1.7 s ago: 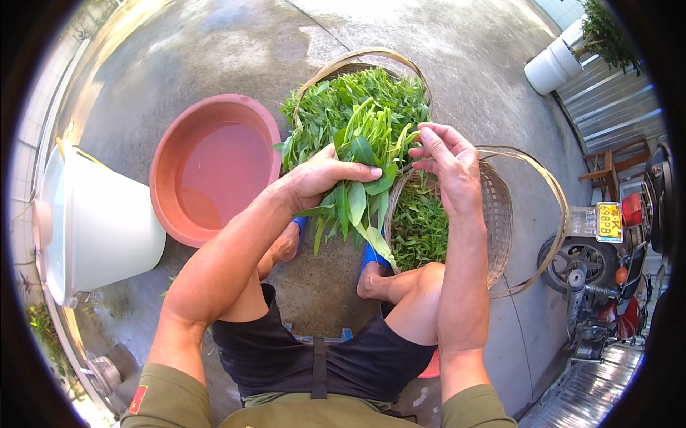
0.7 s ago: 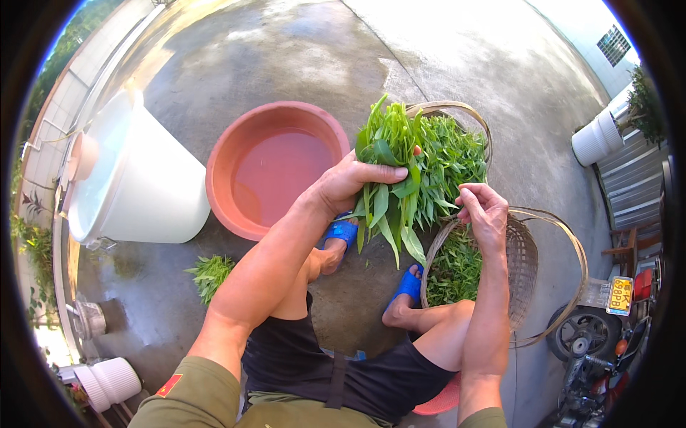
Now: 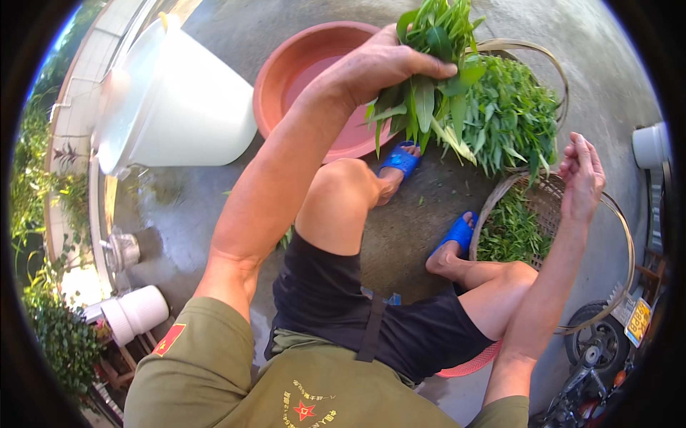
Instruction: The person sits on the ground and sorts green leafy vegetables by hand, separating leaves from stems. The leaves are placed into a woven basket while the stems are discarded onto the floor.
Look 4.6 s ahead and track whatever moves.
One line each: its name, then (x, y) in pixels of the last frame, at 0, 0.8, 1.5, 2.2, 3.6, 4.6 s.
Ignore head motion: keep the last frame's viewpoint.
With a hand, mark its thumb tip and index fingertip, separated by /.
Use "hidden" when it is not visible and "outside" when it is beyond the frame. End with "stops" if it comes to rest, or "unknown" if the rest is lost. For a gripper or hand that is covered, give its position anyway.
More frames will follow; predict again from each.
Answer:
bundle of trimmed leafy greens: (434, 70) (264, 217) (265, 209) stops
left hand: (452, 71)/(452, 56) (283, 237)/(274, 223) (281, 231)/(276, 210) (268, 242)/(265, 223) (384, 140)/(385, 135) (479, 70)/(492, 67)
right hand: (578, 138)/(572, 132) (521, 156)/(520, 159) (512, 161)/(511, 162) (512, 166)/(511, 167) (533, 206)/(536, 200) (533, 227)/(541, 217)

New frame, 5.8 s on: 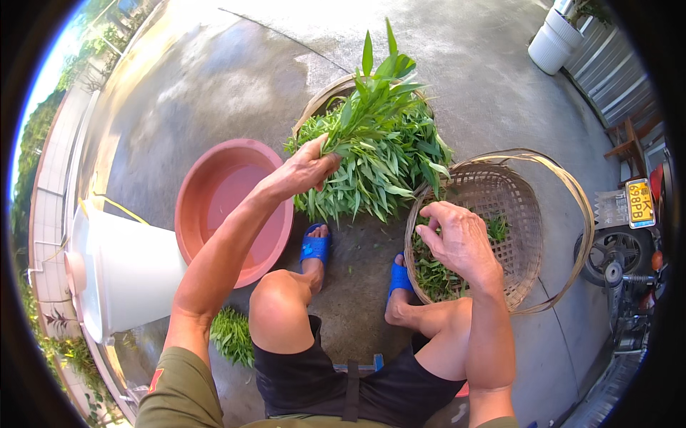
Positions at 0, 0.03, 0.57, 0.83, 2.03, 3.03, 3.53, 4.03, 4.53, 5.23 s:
handful of long leafy stems: (364, 109) (360, 113) (421, 168) (401, 165) (399, 203) (392, 204) (391, 206) (395, 212) (391, 219) (381, 226)
left hand: (338, 155)/(339, 155) (339, 162)/(342, 162) (380, 187)/(393, 190) (372, 179)/(387, 173) (366, 216)/(377, 211) (362, 193)/(363, 202) (363, 192)/(367, 205) (375, 199)/(376, 210) (372, 205)/(367, 216) (376, 212)/(376, 220)
right hand: (422, 228)/(427, 215) (421, 223)/(426, 210) (418, 186)/(417, 175) (429, 180)/(426, 171) (433, 197)/(433, 187) (447, 193)/(449, 186) (437, 202)/(440, 199) (461, 182)/(461, 184) (484, 168)/(484, 170) (393, 220)/(399, 219)

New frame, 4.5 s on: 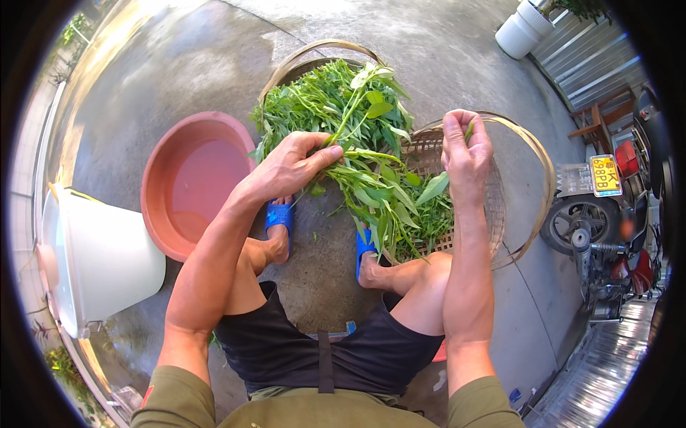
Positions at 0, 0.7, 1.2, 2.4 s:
handful of long leafy stems: (359, 166) (350, 171) (351, 170) (348, 197)
left hand: (341, 151)/(335, 164) (345, 158)/(344, 169) (340, 157)/(342, 167) (337, 197)/(337, 199)
right hand: (446, 117)/(446, 120) (361, 165)/(367, 163) (451, 113)/(442, 115) (397, 144)/(395, 133)

